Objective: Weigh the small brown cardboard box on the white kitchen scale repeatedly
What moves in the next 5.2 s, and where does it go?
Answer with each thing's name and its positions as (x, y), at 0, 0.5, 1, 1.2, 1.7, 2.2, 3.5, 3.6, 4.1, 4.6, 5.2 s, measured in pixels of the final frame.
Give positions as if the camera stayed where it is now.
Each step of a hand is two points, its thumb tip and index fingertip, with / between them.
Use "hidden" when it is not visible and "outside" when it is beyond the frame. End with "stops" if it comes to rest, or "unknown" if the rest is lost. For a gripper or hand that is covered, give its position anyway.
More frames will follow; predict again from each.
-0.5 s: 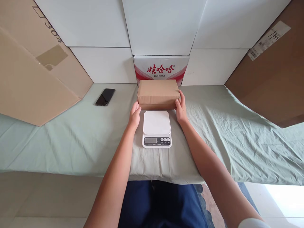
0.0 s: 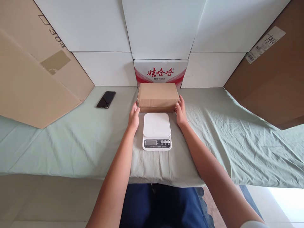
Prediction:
small brown cardboard box: (158, 97) (159, 97) (158, 101) (158, 113) (159, 114) (158, 115) (158, 115) (158, 115) (157, 112) (160, 96) (158, 98)
left hand: (139, 106)/(138, 100) (138, 105)/(141, 100) (131, 122)/(132, 109) (130, 135)/(131, 120) (132, 135)/(132, 122) (132, 135)/(131, 122) (132, 133)/(131, 121) (133, 134)/(132, 121) (134, 130)/(132, 116) (144, 109)/(145, 102) (137, 107)/(133, 100)
right hand: (177, 104)/(180, 94) (173, 104)/(175, 95) (178, 120)/(185, 102) (179, 131)/(184, 113) (180, 133)/(184, 117) (181, 133)/(185, 116) (183, 128)/(182, 116) (183, 129)/(182, 117) (177, 128)/(187, 107) (174, 106)/(180, 93) (177, 104)/(184, 94)

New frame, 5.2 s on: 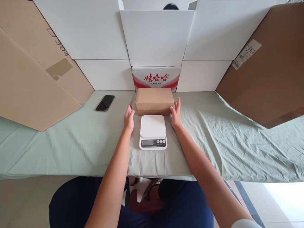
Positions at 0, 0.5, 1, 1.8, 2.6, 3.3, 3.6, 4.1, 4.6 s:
small brown cardboard box: (154, 101) (154, 101) (155, 101) (152, 111) (153, 116) stops
left hand: (134, 109)/(131, 103) (138, 110)/(136, 103) (139, 111)/(138, 104) (130, 133)/(127, 118) (126, 137)/(128, 125) (127, 138)/(128, 125) (127, 138)/(127, 124) (128, 137)/(129, 124) (128, 136)/(131, 123)
right hand: (171, 106)/(178, 97) (171, 107)/(175, 98) (169, 107)/(171, 98) (172, 128)/(176, 111) (175, 125)/(177, 114) (176, 125)/(180, 111) (178, 125)/(182, 110) (177, 123)/(178, 112) (174, 125)/(174, 112)

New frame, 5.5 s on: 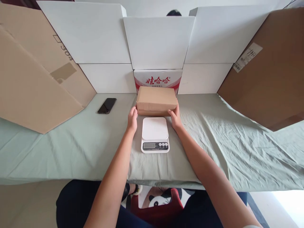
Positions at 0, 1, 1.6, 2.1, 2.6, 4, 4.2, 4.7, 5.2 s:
small brown cardboard box: (157, 101) (155, 103) (155, 103) (156, 99) (158, 113) (156, 117) stops
left hand: (134, 107)/(139, 104) (133, 108)/(135, 104) (136, 108)/(139, 104) (138, 110)/(140, 105) (134, 134)/(134, 119) (129, 137)/(128, 123) (125, 135)/(124, 122) unknown
right hand: (169, 107)/(174, 95) (171, 111)/(174, 100) (169, 112)/(170, 100) (166, 112)/(173, 98) (173, 130)/(181, 112) (184, 128)/(193, 115) (189, 125)/(195, 115) (187, 124)/(191, 116) (187, 124)/(189, 116)

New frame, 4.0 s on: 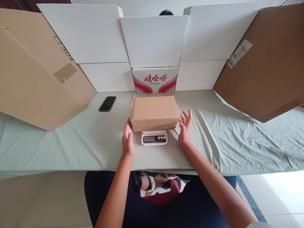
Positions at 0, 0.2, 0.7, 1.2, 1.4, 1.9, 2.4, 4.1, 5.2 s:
small brown cardboard box: (155, 113) (155, 113) (155, 113) (155, 113) (155, 113) (155, 113) (155, 113) (152, 100) (153, 100)
right hand: (180, 122)/(188, 110) (185, 120)/(190, 110) (183, 119)/(187, 112) (183, 119)/(185, 112) (183, 119)/(185, 112) (183, 118)/(184, 112) (182, 119)/(182, 111) (165, 106)/(169, 95) (166, 105)/(169, 94)

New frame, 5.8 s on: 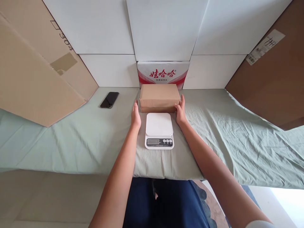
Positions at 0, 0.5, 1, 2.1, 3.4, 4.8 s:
small brown cardboard box: (160, 98) (159, 98) (159, 98) (159, 99) (159, 98) (162, 115)
left hand: (134, 104)/(136, 99) (137, 104)/(140, 100) (138, 104)/(141, 100) (138, 104)/(141, 100) (138, 104)/(141, 100) (134, 136)/(136, 121)
right hand: (175, 104)/(182, 94) (175, 105)/(178, 95) (175, 104)/(176, 95) (175, 104)/(177, 96) (175, 105)/(175, 98) (179, 131)/(185, 113)

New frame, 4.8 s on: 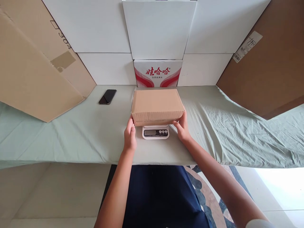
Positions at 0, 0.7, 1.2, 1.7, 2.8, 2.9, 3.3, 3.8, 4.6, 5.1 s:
small brown cardboard box: (158, 108) (158, 107) (158, 107) (158, 106) (156, 94) (156, 94) (157, 92) (158, 102) (159, 107) (159, 107)
left hand: (133, 126)/(134, 113) (133, 124)/(135, 112) (127, 124)/(128, 112) (132, 122)/(133, 110) (135, 97)/(137, 94) (135, 97)/(138, 94) (137, 98)/(140, 95) (133, 120)/(137, 109) (127, 122)/(128, 108) unknown
right hand: (174, 121)/(179, 105) (174, 121)/(179, 106) (181, 118)/(189, 104) (175, 116)/(183, 100) unknown

